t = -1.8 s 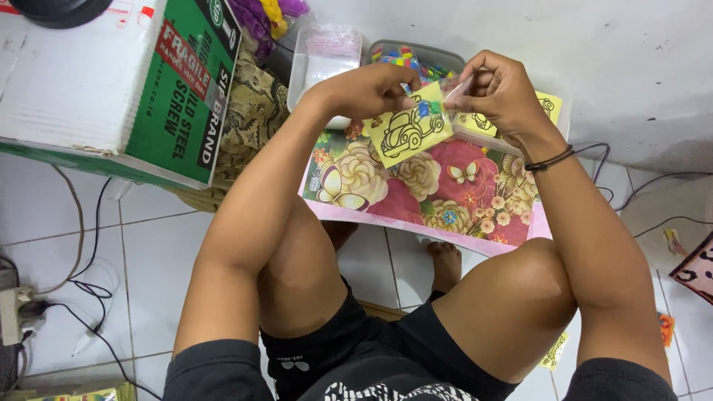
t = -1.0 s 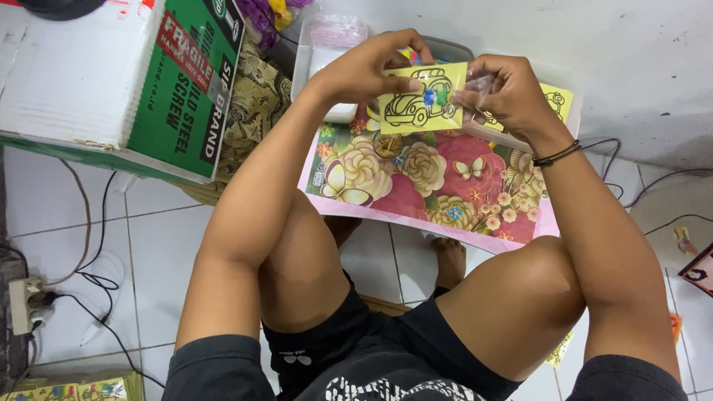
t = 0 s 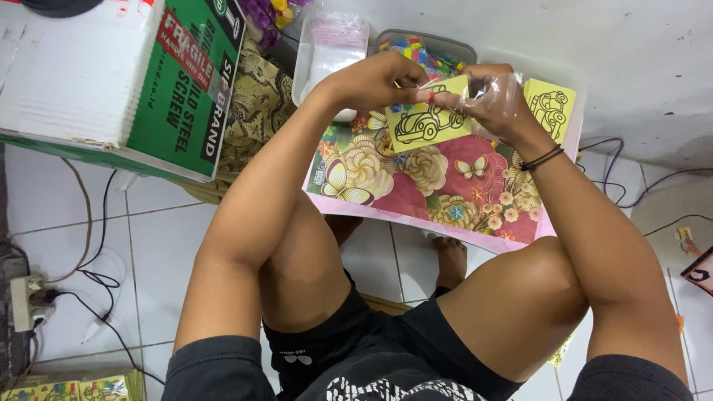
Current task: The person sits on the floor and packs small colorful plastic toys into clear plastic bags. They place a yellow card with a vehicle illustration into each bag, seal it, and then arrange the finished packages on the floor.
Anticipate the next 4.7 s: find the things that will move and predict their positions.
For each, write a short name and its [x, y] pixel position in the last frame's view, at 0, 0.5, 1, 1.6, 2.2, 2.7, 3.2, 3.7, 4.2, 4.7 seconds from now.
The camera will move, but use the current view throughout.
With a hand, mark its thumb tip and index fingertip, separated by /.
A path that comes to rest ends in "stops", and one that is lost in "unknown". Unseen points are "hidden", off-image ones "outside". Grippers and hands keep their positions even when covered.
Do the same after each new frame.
yellow card with car illustration: [429, 115] [429, 64] [453, 90] [456, 80] [450, 79] [452, 96] [448, 94] [454, 89] [463, 96] [466, 109]
clear plastic bag: [490, 98] [426, 64] [451, 86] [454, 77] [448, 78] [450, 95] [445, 94] [452, 89] [461, 97] [463, 111]
small packet of colorful plastic toys: [430, 99] [403, 70] [432, 104] [433, 89] [426, 88] [431, 110] [426, 108] [435, 106] [443, 115] [450, 133]
left hand: [421, 100]/[420, 97] [407, 63]/[408, 56] [421, 49]/[412, 19] [432, 49]/[438, 28] [417, 46]/[417, 45] [432, 55]/[432, 32] [417, 67]/[430, 62] [404, 76]/[432, 60] [399, 76]/[422, 77] [382, 95]/[413, 106]
right hand: [438, 102]/[473, 106] [507, 46]/[486, 27] [484, 69]/[530, 6] [484, 67]/[491, 43] [482, 62]/[487, 61] [484, 67]/[487, 65] [480, 80]/[490, 38] [485, 78]/[478, 67] [492, 83]/[482, 72] [492, 93]/[481, 82]

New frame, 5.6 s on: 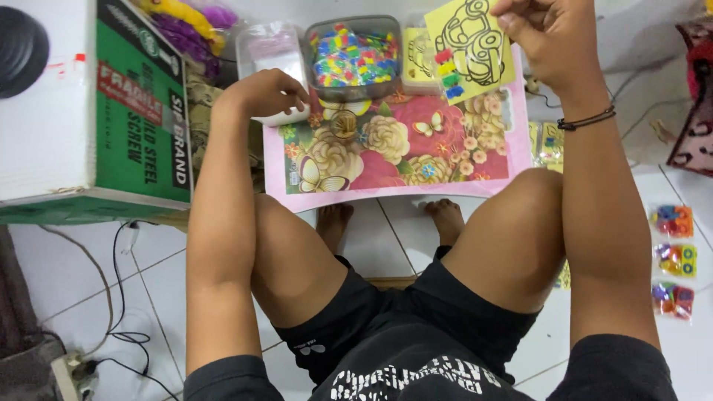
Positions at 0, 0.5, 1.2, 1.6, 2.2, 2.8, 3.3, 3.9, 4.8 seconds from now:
yellow card with car illustration: [472, 47] [536, 70] [480, 68] [472, 76] [520, 65] [622, 164] [612, 216] [577, 251] [518, 266]
clear plastic bag: [469, 49] [537, 71] [480, 69] [473, 76] [521, 67] [623, 164] [614, 217] [577, 251] [519, 267]
small packet of colorful plastic toys: [449, 75] [490, 92] [432, 89] [431, 100] [472, 84] [576, 154] [567, 218] [544, 255] [492, 273]
left hand: [285, 105]/[305, 106] [336, 62]/[339, 42] [418, 76]/[422, 31] [419, 50]/[419, 51] [396, 64]/[383, 78] [299, 101]/[301, 95] [287, 98]/[288, 92] [277, 97]/[280, 94] [269, 91]/[272, 88]
right hand: [504, 22]/[500, 11] [551, 57]/[553, 46] [494, 61]/[497, 42] [489, 65]/[510, 27] [545, 50]/[558, 50] [629, 169]/[633, 169] [619, 216]/[623, 217] [583, 249]/[581, 246] [524, 271]/[534, 266]

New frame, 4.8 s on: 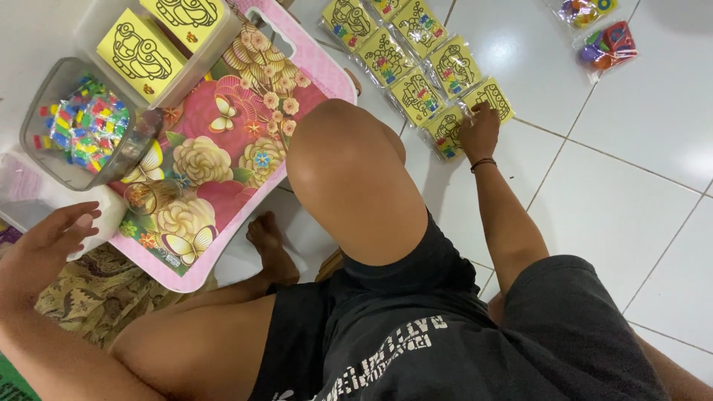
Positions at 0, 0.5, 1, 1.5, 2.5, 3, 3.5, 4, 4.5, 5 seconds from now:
left hand: [86, 222]/[94, 211] [90, 221]/[96, 210] [92, 226]/[100, 216] [89, 232]/[97, 218] [94, 219]/[98, 213] [93, 223]/[98, 210] [93, 221]/[94, 215] [89, 226]/[94, 214] [97, 226]/[100, 218] [105, 223]/[106, 216]
right hand: [468, 122]/[473, 109] [444, 139]/[440, 119] [438, 127]/[438, 104] [404, 115]/[405, 79] [404, 113]/[408, 82] [401, 116]/[407, 77] [411, 113]/[400, 96] [405, 114]/[398, 97] [454, 80]/[443, 55] [449, 85]/[437, 68]

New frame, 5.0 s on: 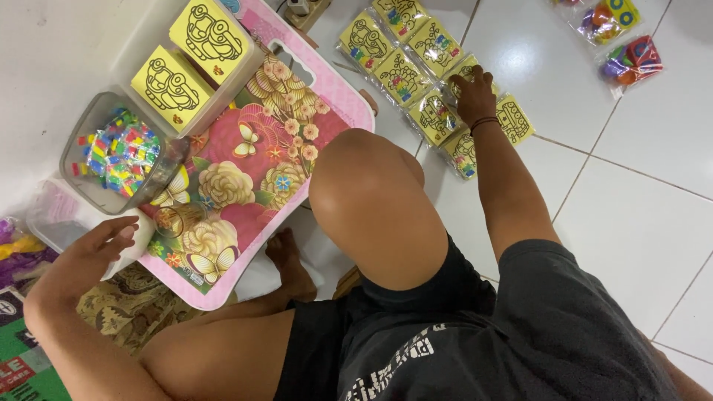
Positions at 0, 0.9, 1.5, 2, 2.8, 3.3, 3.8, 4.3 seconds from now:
left hand: [130, 231]/[130, 223] [129, 227]/[131, 219] [126, 234]/[126, 224] [154, 221]/[153, 204] [108, 213]/[109, 207] [155, 222]/[153, 225] [153, 217]/[153, 224] [133, 212]/[132, 226]
right hand: [463, 98]/[451, 81] [463, 150]/[454, 135] [465, 142]/[458, 116] [362, 61]/[343, 25] [254, 165]/[256, 159] [238, 168]/[246, 160] [237, 159]/[244, 152] [237, 155]/[245, 143]

